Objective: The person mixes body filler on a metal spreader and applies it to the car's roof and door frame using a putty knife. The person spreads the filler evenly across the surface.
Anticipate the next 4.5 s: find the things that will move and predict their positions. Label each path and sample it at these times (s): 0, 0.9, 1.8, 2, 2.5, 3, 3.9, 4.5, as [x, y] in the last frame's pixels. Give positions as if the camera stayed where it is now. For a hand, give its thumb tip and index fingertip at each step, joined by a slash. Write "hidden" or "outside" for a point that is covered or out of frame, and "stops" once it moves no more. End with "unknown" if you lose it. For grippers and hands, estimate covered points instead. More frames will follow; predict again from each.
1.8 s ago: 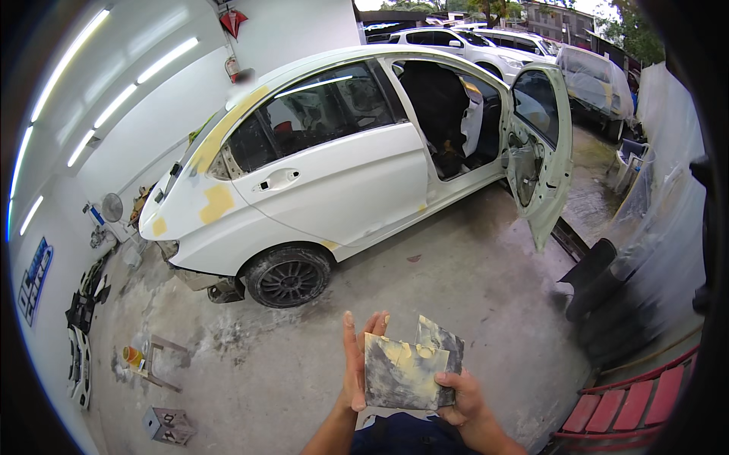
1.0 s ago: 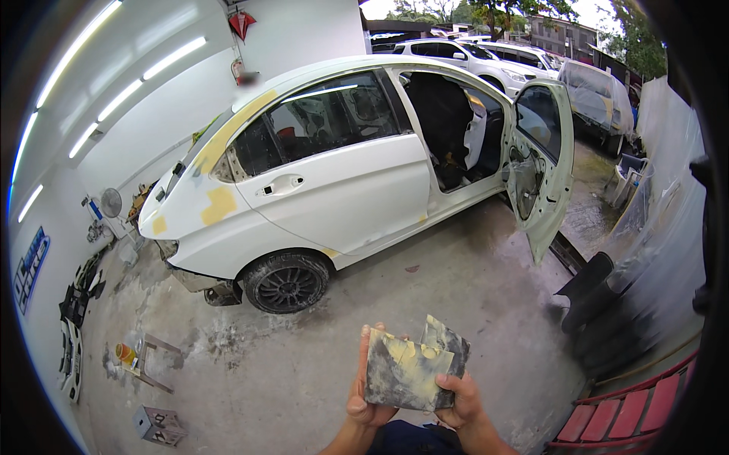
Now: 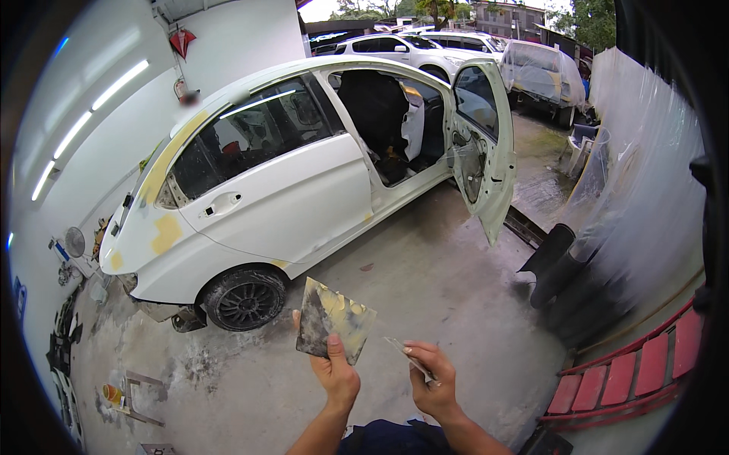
metal filler spreader: [334, 322] [520, 279] [526, 180] [539, 163] [611, 165] [611, 182] [533, 225] [512, 236]
metal filler spreader: [410, 359] [546, 292] [552, 195] [561, 193] [605, 208] [612, 199] [578, 243] [544, 239]
left hand: [326, 338]/[307, 314] [519, 287]/[517, 272] [526, 182]/[509, 168] [542, 166]/[521, 150] [614, 179]/[610, 159] [617, 193]/[610, 176] [524, 219]/[530, 211] [506, 239]/[514, 234]
right hand: [414, 371]/[408, 348] [531, 316]/[533, 293] [549, 210]/[548, 189] [561, 212]/[559, 188] [609, 210]/[588, 202] [624, 206]/[601, 196] [590, 255]/[578, 246] [544, 248]/[539, 230]

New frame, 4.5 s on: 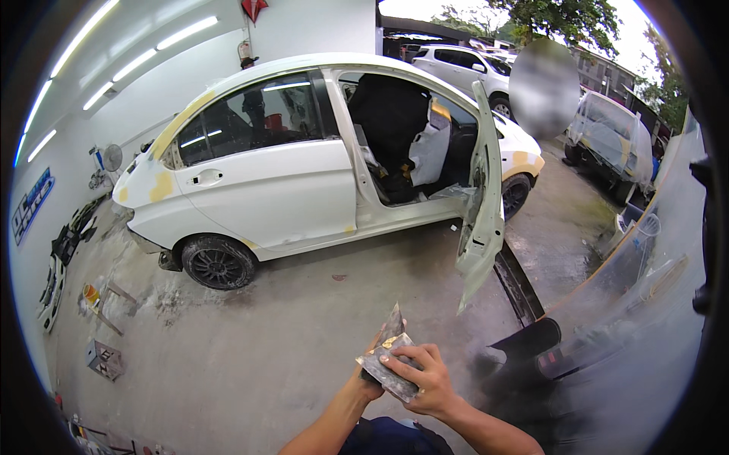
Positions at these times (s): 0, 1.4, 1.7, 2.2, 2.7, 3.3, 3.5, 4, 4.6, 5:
metal filler spreader: [390, 331] [446, 346] [460, 329] [422, 290] [449, 338] [455, 322] [462, 314] [454, 306] [449, 308] [449, 299]
metal filler spreader: [393, 366] [468, 342] [481, 327] [435, 357] [454, 315] [483, 336] [487, 332] [477, 330] [476, 329] [466, 327]
left hand: [377, 331]/[397, 330] [463, 383]/[480, 354] [478, 358]/[484, 330] [426, 297]/[420, 284] [445, 358]/[469, 329] [468, 351]/[479, 317] [473, 350]/[487, 315] [462, 341]/[469, 305] [465, 317]/[465, 291] [453, 302]/[453, 281]
right hand: [394, 375]/[382, 353] [493, 334]/[463, 316] [505, 327]/[470, 310] [452, 337]/[439, 339] [490, 316]/[449, 306] [501, 326]/[467, 306] [504, 333]/[477, 307] [498, 322]/[470, 302] [490, 331]/[463, 305] [482, 336]/[465, 300]

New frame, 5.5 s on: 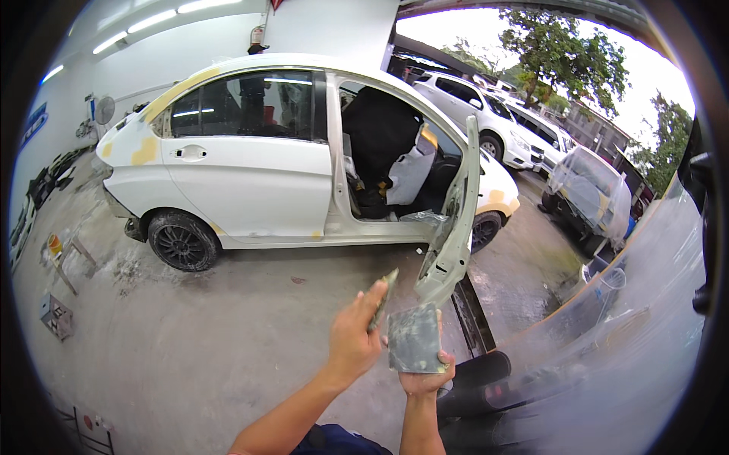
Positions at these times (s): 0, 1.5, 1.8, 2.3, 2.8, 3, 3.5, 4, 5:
metal filler spreader: [383, 298] [411, 349] [425, 355] [431, 311] [417, 342] [428, 372] [433, 370] [435, 335] [429, 288]
metal filler spreader: [415, 339] [421, 315] [427, 317] [420, 366] [429, 352] [437, 343] [437, 332] [435, 380] [414, 386]
left hand: [381, 314]/[386, 281] [404, 369]/[438, 348] [422, 373]/[452, 345] [440, 304]/[444, 278] [415, 356]/[427, 318] [418, 394]/[458, 367] [429, 396]/[464, 363] [435, 340]/[446, 304] [431, 310]/[424, 287]
right hand: [445, 355]/[439, 313] [444, 327]/[419, 305] [476, 334]/[431, 298] [440, 358]/[427, 335] [460, 388]/[432, 338] [485, 347]/[452, 314] [493, 343]/[452, 308] [435, 381]/[438, 324] [435, 384]/[435, 355]

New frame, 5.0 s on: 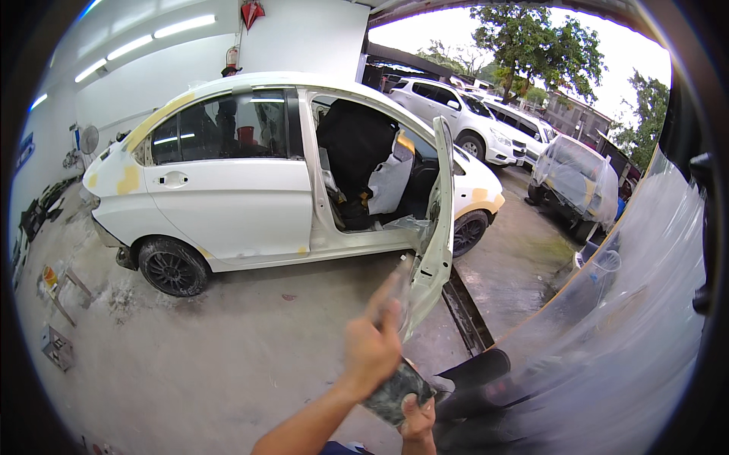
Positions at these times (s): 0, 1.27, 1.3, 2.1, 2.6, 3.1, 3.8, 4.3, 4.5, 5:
metal filler spreader: [399, 293] [254, 340] [255, 338] [379, 396] [349, 335] [353, 385] [372, 370] [358, 402] [342, 403] [362, 367]
metal filler spreader: [396, 392] [409, 386] [399, 392] [377, 405] [348, 420] [387, 396] [353, 401] [370, 382] [367, 378] [438, 329]
left hand: [401, 315]/[394, 293] [270, 335]/[252, 320] [274, 339]/[258, 324] outside/[425, 351] [358, 409]/[350, 285] [360, 435]/[383, 330] [345, 429]/[387, 342] [333, 425]/[384, 380] [316, 430]/[366, 373] [354, 356]/[352, 343]
right hand: [416, 390]/[416, 360] [407, 377]/[408, 366] [398, 382]/[398, 370] [351, 426]/[370, 391] [333, 433]/[343, 388] [368, 412]/[383, 356] [335, 431]/[338, 392] [333, 413]/[337, 386] [334, 406]/[339, 385] [438, 335]/[444, 320]

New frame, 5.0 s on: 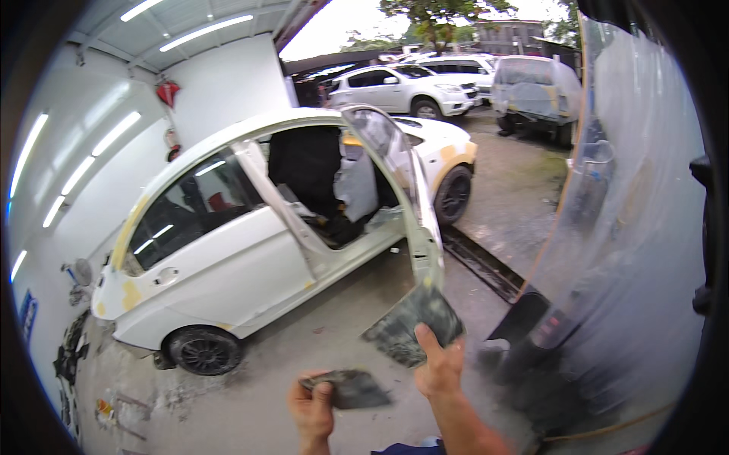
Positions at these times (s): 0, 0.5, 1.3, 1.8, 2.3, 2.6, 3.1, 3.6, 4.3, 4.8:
metal filler spreader: [347, 389] [433, 395] [391, 380] [463, 373] [498, 358] [489, 350] [389, 299] [390, 250] [415, 224] [414, 234]
metal filler spreader: [413, 325] [421, 333] [404, 369] [484, 353] [518, 342] [510, 330] [502, 258] [431, 208] [431, 202] [430, 200]
left hand: [333, 383]/[331, 370] [423, 362]/[417, 364] [384, 364]/[381, 355] [386, 369]/[385, 367] [441, 355]/[436, 358] [477, 341]/[473, 337] [374, 291]/[378, 295] [376, 239]/[382, 247] [409, 221]/[414, 224] [395, 236]/[401, 224]
right hand: [415, 332]/[417, 313] [427, 346]/[410, 337] [396, 391]/[410, 388] [471, 377]/[475, 383] [507, 358]/[507, 362] [506, 345]/[504, 354] [504, 257]/[512, 251] [440, 211]/[433, 201] [437, 211]/[426, 200] [437, 211]/[426, 201]

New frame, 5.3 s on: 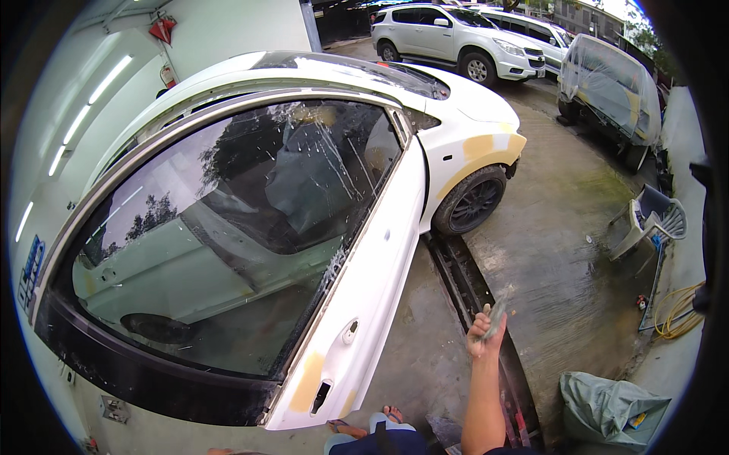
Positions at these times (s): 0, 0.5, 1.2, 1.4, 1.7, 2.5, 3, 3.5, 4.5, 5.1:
metal filler spreader: [350, 451] [473, 406] [297, 442] outside [311, 453] [476, 394] [481, 434] [481, 449] outside hidden
metal filler spreader: [494, 321] [503, 348] [291, 417] outside [304, 437] [480, 386] [487, 427] [488, 444] outside hidden
white car front door: [308, 267] [308, 267] [308, 267] [308, 267] [290, 290] [332, 269] [348, 263] [366, 253] stops
left hand: outside/[227, 439] [461, 372]/[446, 377] [248, 442]/[250, 415] [157, 452]/[137, 420] [157, 399]/[128, 399] [154, 328]/[160, 320] [154, 297]/[168, 293] [386, 400]/[384, 395] outside unknown
right hand: [494, 307]/[484, 298] [507, 342]/[515, 340] [313, 447]/[303, 424] outside [319, 453]/[327, 441] [475, 396]/[478, 386] [481, 435]/[483, 430] [477, 451]/[481, 443] outside unknown

